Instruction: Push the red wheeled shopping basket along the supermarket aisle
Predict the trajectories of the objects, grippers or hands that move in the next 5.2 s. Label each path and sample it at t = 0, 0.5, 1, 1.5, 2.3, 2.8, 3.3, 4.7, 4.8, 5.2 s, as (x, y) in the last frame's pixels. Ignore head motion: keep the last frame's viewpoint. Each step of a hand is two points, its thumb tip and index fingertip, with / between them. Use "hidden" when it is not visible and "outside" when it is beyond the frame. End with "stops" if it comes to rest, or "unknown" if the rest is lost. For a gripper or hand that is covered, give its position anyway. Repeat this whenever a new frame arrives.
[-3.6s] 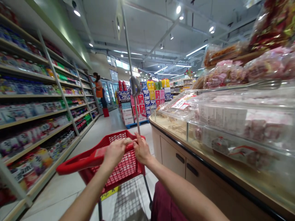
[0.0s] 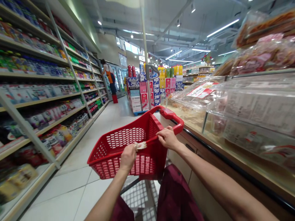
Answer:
red wheeled shopping basket: (131, 149) (129, 147) (129, 146) (126, 146) (126, 149) (148, 137) (136, 142) (128, 149) stops
small white cloth: (140, 146) (137, 145) (142, 141) (147, 137) (154, 131) (154, 131) (171, 119) (160, 126) (171, 118) (158, 124)
left hand: (133, 148)/(135, 145) (131, 147)/(133, 144) (140, 139)/(143, 139) (140, 145)/(141, 145) (140, 144)/(141, 146) unknown
right hand: (159, 136)/(157, 137) (158, 133)/(154, 131) (152, 138)/(149, 132) (156, 138)/(152, 135) (158, 135)/(156, 131) (159, 132)/(156, 131) (166, 127)/(163, 124) (166, 128)/(160, 125) (171, 123)/(166, 121) (162, 127)/(160, 125)

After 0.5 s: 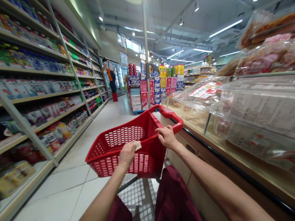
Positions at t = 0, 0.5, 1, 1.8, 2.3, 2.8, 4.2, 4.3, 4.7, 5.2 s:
red wheeled shopping basket: (129, 147) (129, 147) (127, 146) (126, 149) (149, 138) (136, 142) (128, 150) stops
small white cloth: (137, 145) (143, 142) (148, 138) (156, 131) (155, 131) (173, 120) (162, 126) (173, 119) (159, 124) (175, 122)
left hand: (131, 147)/(133, 144) (141, 140)/(143, 139) (140, 145)/(141, 146) (140, 145)/(141, 147) unknown
right hand: (160, 134)/(155, 131) (153, 139)/(150, 132) (157, 139)/(153, 136) (159, 135)/(158, 132) (160, 133)/(158, 131) (168, 128)/(164, 124) (167, 128)/(161, 125) (173, 124)/(168, 121) (163, 127)/(161, 126) (171, 126)/(170, 127)

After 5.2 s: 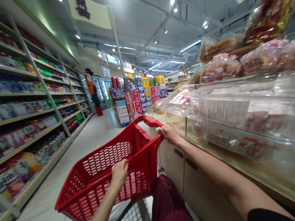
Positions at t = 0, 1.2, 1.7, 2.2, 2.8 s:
red wheeled shopping basket: (113, 171) (112, 167) (136, 149) (120, 160) (114, 167)
small white cloth: (159, 130) (149, 143) (155, 134) (155, 136) (138, 145)
right hand: (155, 134)/(155, 136) (150, 139)/(149, 138) (153, 136)/(154, 133) (152, 136)/(150, 132) (138, 149)/(133, 146)

